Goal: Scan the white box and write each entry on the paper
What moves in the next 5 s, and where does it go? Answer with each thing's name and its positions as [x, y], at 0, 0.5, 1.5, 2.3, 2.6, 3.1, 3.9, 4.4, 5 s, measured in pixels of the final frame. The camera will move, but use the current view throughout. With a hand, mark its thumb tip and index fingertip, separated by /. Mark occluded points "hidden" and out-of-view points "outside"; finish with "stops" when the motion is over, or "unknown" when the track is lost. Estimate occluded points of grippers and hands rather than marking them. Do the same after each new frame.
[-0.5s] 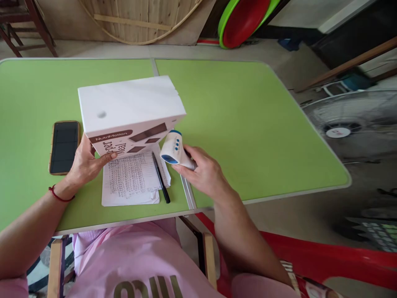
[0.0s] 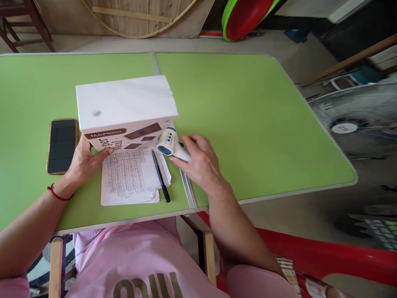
black pen: [161, 176] [173, 188] [181, 172] [177, 174] [177, 174] [178, 174] [179, 174] [182, 172] [184, 172]
right hand: [171, 154]/[176, 141] [165, 164]/[156, 159] [153, 167]/[156, 169] [151, 167]/[154, 171] [152, 167]/[155, 172] [152, 166]/[156, 172] [153, 165]/[158, 171] [157, 164]/[159, 170] [157, 164]/[159, 170]

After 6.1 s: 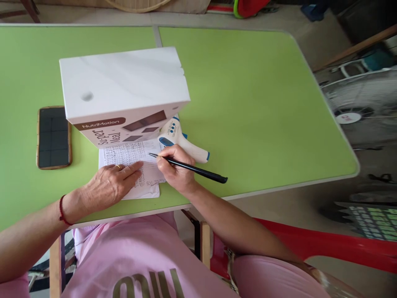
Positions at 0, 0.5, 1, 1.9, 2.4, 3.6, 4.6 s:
white NutriMotion box: [124, 94] [124, 94] [124, 103] [142, 131] [137, 131] [137, 129] [122, 99]
white and blue handheld scanner: [181, 141] [181, 141] [181, 141] [174, 201] [157, 187] [159, 188] [182, 130]
black pen: [189, 167] [165, 169] [157, 172] stops
left hand: [130, 178]/[137, 175] [112, 161]/[104, 166] [117, 149]/[113, 130] [120, 161]/[110, 131] [122, 161]/[112, 140] [121, 162]/[114, 141] [109, 142]/[93, 114]
right hand: [159, 157]/[161, 161] [159, 156]/[149, 149] [174, 150]/[164, 142] [167, 224]/[152, 204] [145, 204]/[147, 198] [148, 202]/[149, 201] [175, 143]/[178, 133]

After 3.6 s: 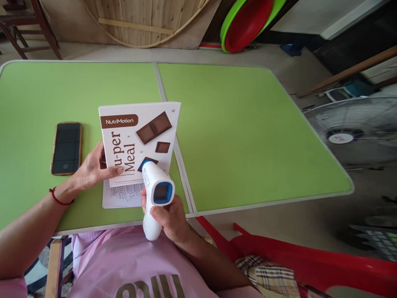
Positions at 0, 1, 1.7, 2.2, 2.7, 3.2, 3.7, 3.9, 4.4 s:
white NutriMotion box: [139, 142] [128, 118] stops
white and blue handheld scanner: [156, 192] [178, 145] [172, 146] [176, 150] stops
black pen: [156, 182] [156, 182] [156, 182] [153, 190] [190, 171] [179, 178] stops
left hand: [124, 170]/[119, 152] [114, 153]/[102, 128] [111, 149]/[105, 142] [97, 147]/[78, 124] [133, 188]/[143, 184] [129, 188]/[141, 184] stops
right hand: [147, 208]/[148, 209] [174, 156]/[176, 147] [171, 156]/[172, 147] [162, 170]/[155, 172] [157, 172]/[159, 171] [152, 171]/[154, 177] stops

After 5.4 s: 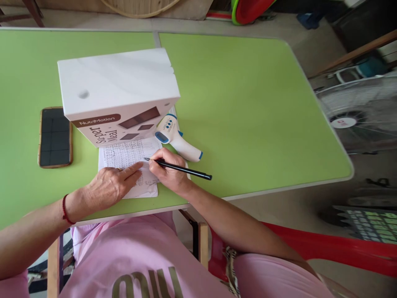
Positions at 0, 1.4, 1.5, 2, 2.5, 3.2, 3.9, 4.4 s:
white NutriMotion box: [119, 95] [119, 95] [119, 95] [119, 95] [119, 95] [123, 102] [115, 108] [121, 122]
white and blue handheld scanner: [176, 137] [176, 137] [176, 137] [176, 137] [176, 137] [176, 137] [204, 125] [151, 178]
black pen: [179, 168] [182, 167] [182, 167] [181, 167] [185, 167] [155, 171] [158, 177] [158, 177]
left hand: [125, 178]/[137, 174] [126, 177]/[136, 175] [126, 177]/[136, 174] [126, 177]/[136, 174] [128, 178]/[136, 174] [115, 144]/[98, 110] [113, 144]/[99, 121] [116, 152]/[108, 133]
right hand: [151, 160]/[154, 165] [153, 159]/[156, 165] [152, 159]/[156, 165] [152, 159]/[155, 165] [155, 158]/[155, 160] [154, 158]/[139, 157] [182, 151]/[186, 138] [140, 203]/[140, 194]

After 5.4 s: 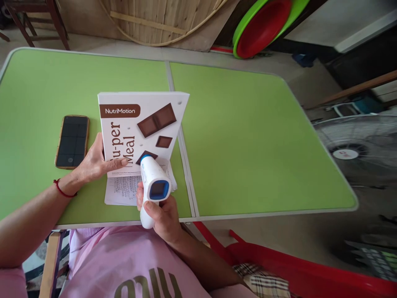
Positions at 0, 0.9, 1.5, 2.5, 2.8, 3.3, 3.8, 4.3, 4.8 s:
white NutriMotion box: [141, 133] [142, 132] [139, 117] [137, 113] stops
white and blue handheld scanner: [154, 185] [155, 185] [209, 155] [186, 154] stops
black pen: [166, 185] [166, 185] [166, 185] [166, 183] [184, 180] [196, 183] [188, 183] stops
left hand: [131, 163]/[129, 145] [132, 164]/[129, 143] [127, 158]/[115, 134] unknown
right hand: [144, 203]/[140, 196] [145, 203]/[141, 195] [189, 173]/[189, 165] [160, 174]/[157, 167] [180, 176]/[176, 160] [164, 174]/[161, 174] [158, 174]/[160, 178] stops

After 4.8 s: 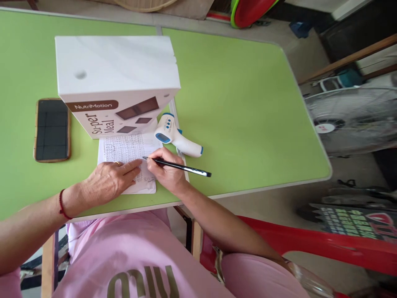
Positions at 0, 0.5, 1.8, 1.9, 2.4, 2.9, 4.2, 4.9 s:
white NutriMotion box: [118, 85] [118, 85] [118, 85] [118, 85] [118, 85] [118, 85] [118, 90] [123, 118]
white and blue handheld scanner: [176, 136] [176, 136] [176, 136] [176, 136] [176, 136] [176, 136] [169, 133] [148, 176]
black pen: [177, 166] [178, 166] [181, 165] [181, 165] [180, 166] [180, 165] [148, 174] hidden
left hand: [129, 175]/[136, 171] [129, 175]/[135, 171] [130, 175]/[135, 172] [130, 175]/[135, 172] [130, 175]/[135, 172] [131, 175]/[135, 172] [108, 132]/[94, 112] [105, 147]/[100, 123]
right hand: [149, 159]/[151, 165] [150, 158]/[152, 164] [152, 158]/[154, 163] [152, 158]/[155, 164] [152, 157]/[154, 163] [152, 157]/[154, 163] [169, 144]/[175, 126] [135, 202]/[137, 200]

